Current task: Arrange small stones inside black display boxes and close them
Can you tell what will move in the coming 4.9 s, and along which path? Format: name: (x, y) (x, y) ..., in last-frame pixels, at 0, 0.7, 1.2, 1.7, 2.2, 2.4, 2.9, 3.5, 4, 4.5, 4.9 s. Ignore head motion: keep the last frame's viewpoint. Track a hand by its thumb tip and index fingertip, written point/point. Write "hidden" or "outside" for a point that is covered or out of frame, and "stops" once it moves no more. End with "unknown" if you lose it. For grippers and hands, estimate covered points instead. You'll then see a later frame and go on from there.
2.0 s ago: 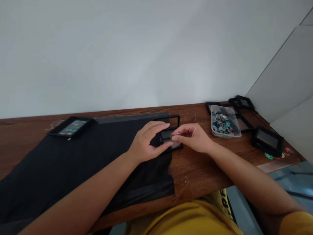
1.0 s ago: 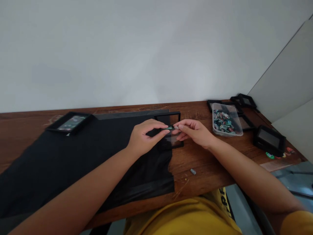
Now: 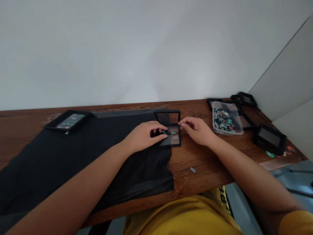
teal and white small stone: (173, 133) (173, 133) (172, 132) (171, 130) (171, 130) (171, 131) (172, 134) (167, 134) stops
left hand: (168, 134)/(167, 131) (167, 134)/(168, 130) (165, 133)/(166, 129) (168, 131)/(169, 129) (171, 132)/(171, 129) (171, 132)/(173, 129) (173, 136)/(176, 130) (168, 135)/(168, 132) (167, 134)/(167, 129) (174, 136)/(175, 129) (172, 135)/(173, 129)
right hand: (182, 125)/(177, 126) (182, 129)/(179, 128) (174, 135)/(171, 133) (172, 129)/(172, 131) (169, 133)/(172, 134) (170, 133)/(172, 136) (170, 135)/(173, 137) (174, 139)/(172, 135) (175, 138)/(174, 139) (172, 133)/(171, 134) (173, 135)/(170, 130)

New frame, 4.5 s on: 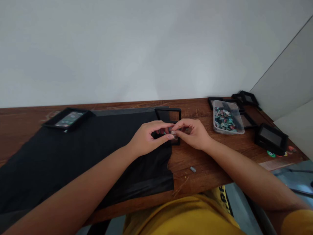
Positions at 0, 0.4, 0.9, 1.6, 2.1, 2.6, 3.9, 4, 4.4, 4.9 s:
pinkish small stone: hidden hidden (184, 128) hidden hidden (176, 132) (172, 137) (171, 137) (172, 133) (174, 133)
left hand: (174, 135)/(175, 128) (172, 133)/(173, 128) (171, 133)/(171, 130) (170, 134)/(170, 130) (169, 130)/(169, 127) (164, 129)/(165, 124) (165, 130)/(166, 126) (165, 131)/(166, 126) (166, 131)/(165, 127) (162, 130)/(166, 125)
right hand: (172, 132)/(172, 133) (173, 133)/(170, 128) (185, 126)/(182, 119) (185, 132)/(181, 124) (188, 125)/(183, 119) (177, 130)/(175, 124) (174, 139)/(175, 138) (174, 139)/(175, 138) (173, 135)/(175, 135) (177, 135)/(176, 134)

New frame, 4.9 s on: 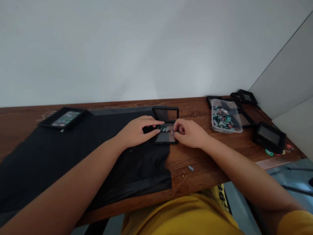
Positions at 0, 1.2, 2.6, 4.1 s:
right hand: (175, 134)/(174, 133) (173, 135)/(172, 130) (186, 123)/(185, 125) (175, 134)/(178, 135)

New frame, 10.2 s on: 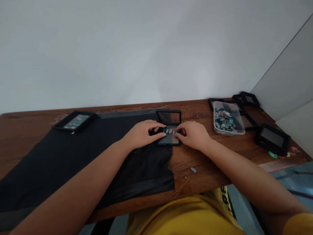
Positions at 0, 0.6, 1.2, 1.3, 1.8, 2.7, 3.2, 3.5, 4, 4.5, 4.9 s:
grey-blue small stone: (193, 170) (193, 170) (193, 170) (193, 170) (193, 170) (193, 170) (193, 170) (191, 170) (190, 171) (194, 200) (194, 200)
right hand: (176, 134)/(177, 132) (176, 134)/(176, 132) (175, 133)/(177, 131) (175, 133)/(177, 132) (176, 132)/(177, 131) (178, 131)/(178, 130) (195, 174)/(187, 163) (194, 171)/(187, 167) (194, 166)/(189, 169) (200, 199)/(190, 177) (193, 186)/(191, 167)

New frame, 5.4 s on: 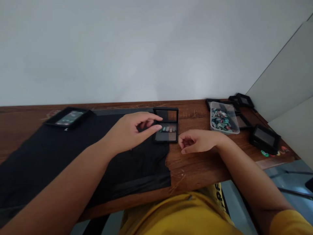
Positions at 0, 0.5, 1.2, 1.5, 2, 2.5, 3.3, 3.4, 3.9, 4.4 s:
pink-purple small stone: hidden hidden hidden hidden hidden hidden hidden (190, 154) (190, 174) (190, 174)
teal small stone: hidden hidden hidden hidden hidden hidden (197, 133) (191, 138) (187, 136) hidden
left hand: (159, 126)/(160, 122) outside/(216, 218) (203, 205)/(198, 186) outside/(218, 218) (205, 177)/(210, 177) (179, 148)/(185, 145) (178, 142)/(177, 131) (178, 141)/(176, 130) (174, 138)/(173, 129) (154, 126)/(152, 118)
right hand: (181, 154)/(185, 151) (180, 150)/(183, 149) (179, 151)/(181, 148) (210, 106)/(210, 106) (214, 119)/(213, 116) (215, 113)/(216, 112) (188, 124)/(192, 123) (181, 130)/(185, 128) (180, 126)/(185, 124) (214, 114)/(216, 118)

